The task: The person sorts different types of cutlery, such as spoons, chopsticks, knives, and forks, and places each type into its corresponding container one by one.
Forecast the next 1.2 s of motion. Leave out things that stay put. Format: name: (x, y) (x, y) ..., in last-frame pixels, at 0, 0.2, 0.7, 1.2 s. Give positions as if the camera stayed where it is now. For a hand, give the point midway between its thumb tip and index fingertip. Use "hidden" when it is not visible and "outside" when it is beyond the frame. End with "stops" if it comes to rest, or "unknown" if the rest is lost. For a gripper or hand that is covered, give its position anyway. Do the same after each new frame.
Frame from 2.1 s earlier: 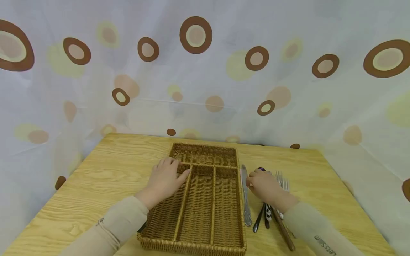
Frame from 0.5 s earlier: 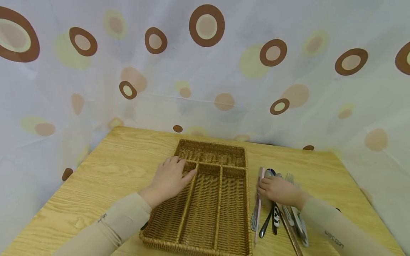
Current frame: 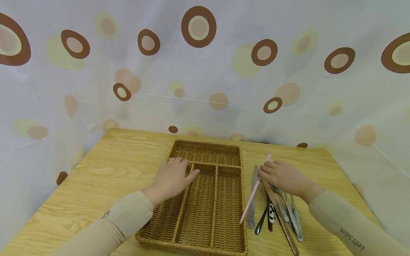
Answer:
pink chopstick: (256, 187) (245, 181) (222, 172) (218, 168)
left hand: (200, 167) (202, 166) (219, 174) (219, 169)
right hand: (265, 174) (260, 172) (240, 170) (239, 167)

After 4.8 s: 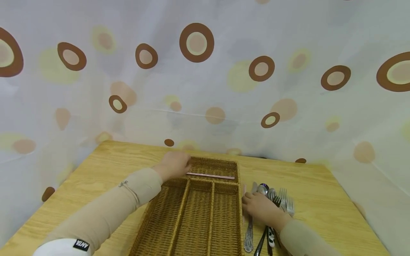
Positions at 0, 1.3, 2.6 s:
pink chopstick: (244, 215) (252, 220) (214, 198)
left hand: (193, 167) (193, 171) (214, 182)
right hand: (251, 205) (255, 204) (244, 187)

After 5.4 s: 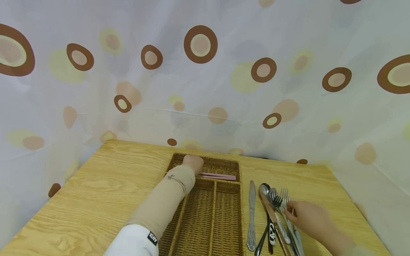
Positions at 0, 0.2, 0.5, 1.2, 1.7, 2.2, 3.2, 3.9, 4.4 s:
copper table knife: (276, 224) (276, 224) (276, 224) (275, 225) (275, 224) (268, 222) (219, 190) (194, 184) (169, 199)
left hand: (203, 168) (207, 170) (202, 172) (197, 173) (196, 171) (195, 170) (210, 175) (200, 178) (178, 193)
right hand: (288, 213) (288, 228) (287, 240) (284, 245) (279, 236) (273, 229) (222, 200) (218, 195) (245, 195)

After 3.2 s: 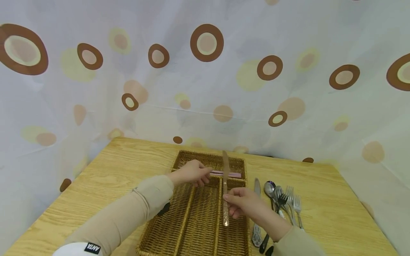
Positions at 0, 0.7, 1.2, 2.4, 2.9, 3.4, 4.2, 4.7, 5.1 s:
copper table knife: (226, 186) (200, 181) (176, 195) (172, 215) stops
ornate silver table knife: (258, 199) (258, 199) (258, 199) (257, 211) (256, 212) (256, 212) (255, 214) (257, 202) (254, 191)
left hand: (216, 173) (206, 175) (184, 189) (181, 202) (186, 199) (188, 201) (189, 198) (193, 188) (206, 176)
right hand: (228, 197) (224, 191) (250, 192) (260, 223) (260, 223) (259, 220) (259, 221) (263, 208) (255, 195)

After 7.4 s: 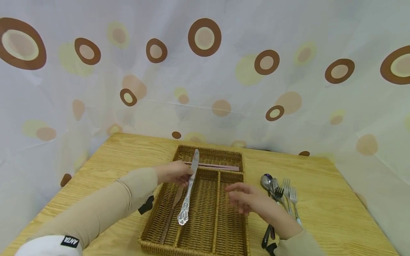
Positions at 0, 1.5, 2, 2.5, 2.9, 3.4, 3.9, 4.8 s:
black fork: (269, 227) (269, 227) (269, 227) (269, 227) (269, 227) (272, 214) stops

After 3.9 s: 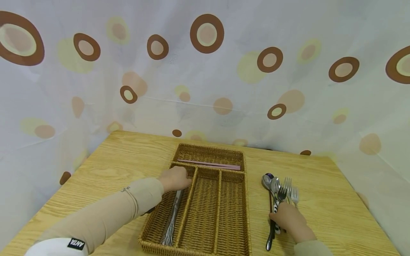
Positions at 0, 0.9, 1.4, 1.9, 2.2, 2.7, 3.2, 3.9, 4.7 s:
black fork: (275, 216) (276, 215) (281, 211) (277, 203) (272, 200) (268, 192) (252, 189) (227, 190) (198, 204)
left hand: (192, 181) (193, 182) (193, 181) (195, 178) (198, 175) (207, 172) (215, 169) (230, 180) (209, 190)
right hand: (276, 215) (276, 215) (280, 211) (278, 206) (275, 202) (268, 194) (253, 188) (228, 194) (236, 187)

